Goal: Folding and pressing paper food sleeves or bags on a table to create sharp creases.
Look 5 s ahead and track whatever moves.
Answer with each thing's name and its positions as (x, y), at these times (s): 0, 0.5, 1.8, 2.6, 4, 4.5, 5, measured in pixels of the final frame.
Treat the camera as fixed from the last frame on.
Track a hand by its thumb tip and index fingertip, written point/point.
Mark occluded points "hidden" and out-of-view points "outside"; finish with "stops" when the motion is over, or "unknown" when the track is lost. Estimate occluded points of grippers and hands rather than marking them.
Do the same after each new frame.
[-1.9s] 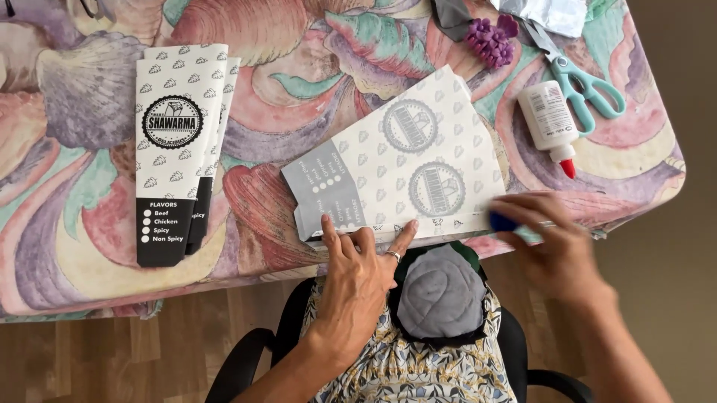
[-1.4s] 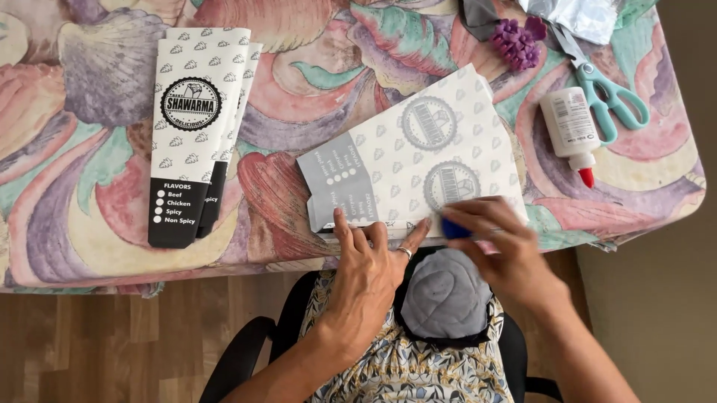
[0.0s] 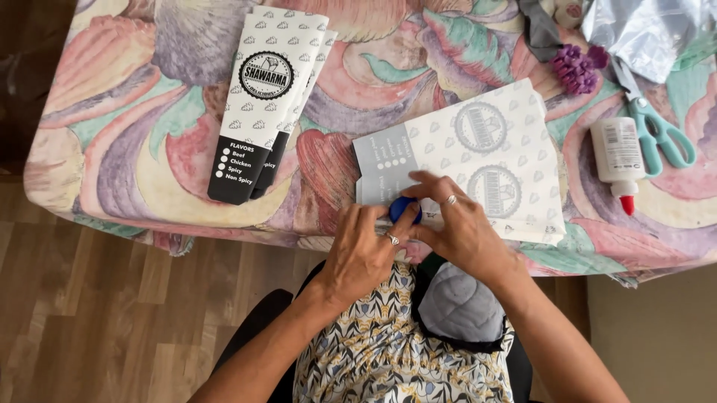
blue bottle cap: (404, 210) (409, 212) (322, 190) stops
printed shawarma paper sleeve: (462, 170) (454, 171) (452, 177) (456, 174) (461, 175) (460, 192) (462, 192)
left hand: (401, 229)/(400, 222) (417, 224)/(415, 207) (383, 229)/(382, 232) (412, 248)/(412, 236) (433, 252)/(412, 212) (430, 247)/(404, 233) (393, 213)/(392, 210)
right hand: (402, 228)/(415, 192) (436, 229)/(430, 226) (434, 226)/(439, 231) (432, 229)/(439, 231) (455, 108)/(458, 109) (445, 213)/(445, 220) (445, 214)/(442, 215)

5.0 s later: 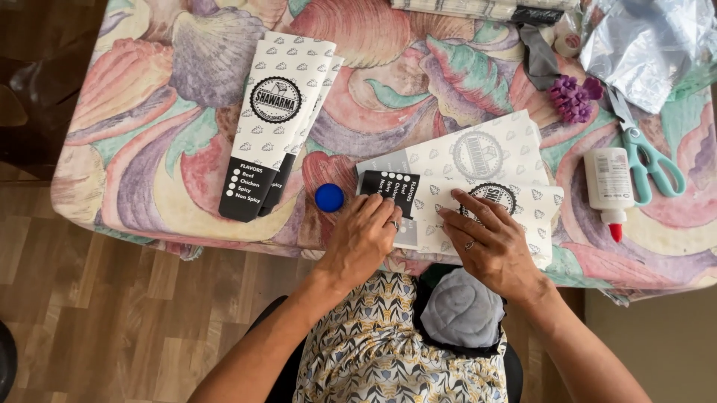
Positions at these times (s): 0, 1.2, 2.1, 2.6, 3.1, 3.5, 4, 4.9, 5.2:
blue bottle cap: (328, 198) (328, 198) (328, 198) (328, 198) (325, 191) (431, 190) (471, 186) (546, 192) (511, 253)
left hand: (395, 221)/(394, 218) (394, 212)/(396, 210) (417, 222)/(407, 222) (448, 253)/(432, 219) (423, 248)/(448, 223) (416, 248)/(440, 228) (417, 242)/(439, 227) (420, 243)/(442, 228) (416, 248)/(441, 228)
right hand: (444, 225)/(442, 226) (503, 255)/(503, 244) (520, 267)/(497, 251) (484, 272)/(480, 249) (315, 205)/(310, 208) (416, 198)/(412, 184) (463, 191)/(457, 182) (525, 200)/(528, 186) (498, 261)/(495, 245)

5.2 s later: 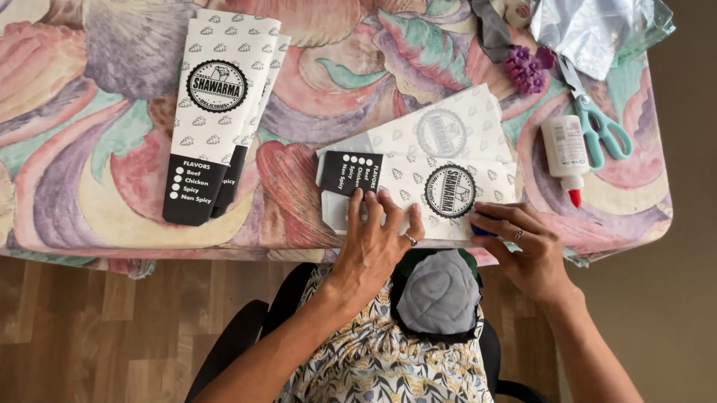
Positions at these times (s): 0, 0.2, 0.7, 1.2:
blue bottle cap: (483, 227) (491, 222) (326, 163) (528, 182)
left hand: (389, 233)/(412, 209) (391, 234)/(422, 209) (389, 240)/(417, 224) (395, 230)/(430, 209)
right hand: (472, 236)/(467, 221) (478, 235)/(476, 219) (309, 180)/(306, 161) (523, 194)/(523, 172)

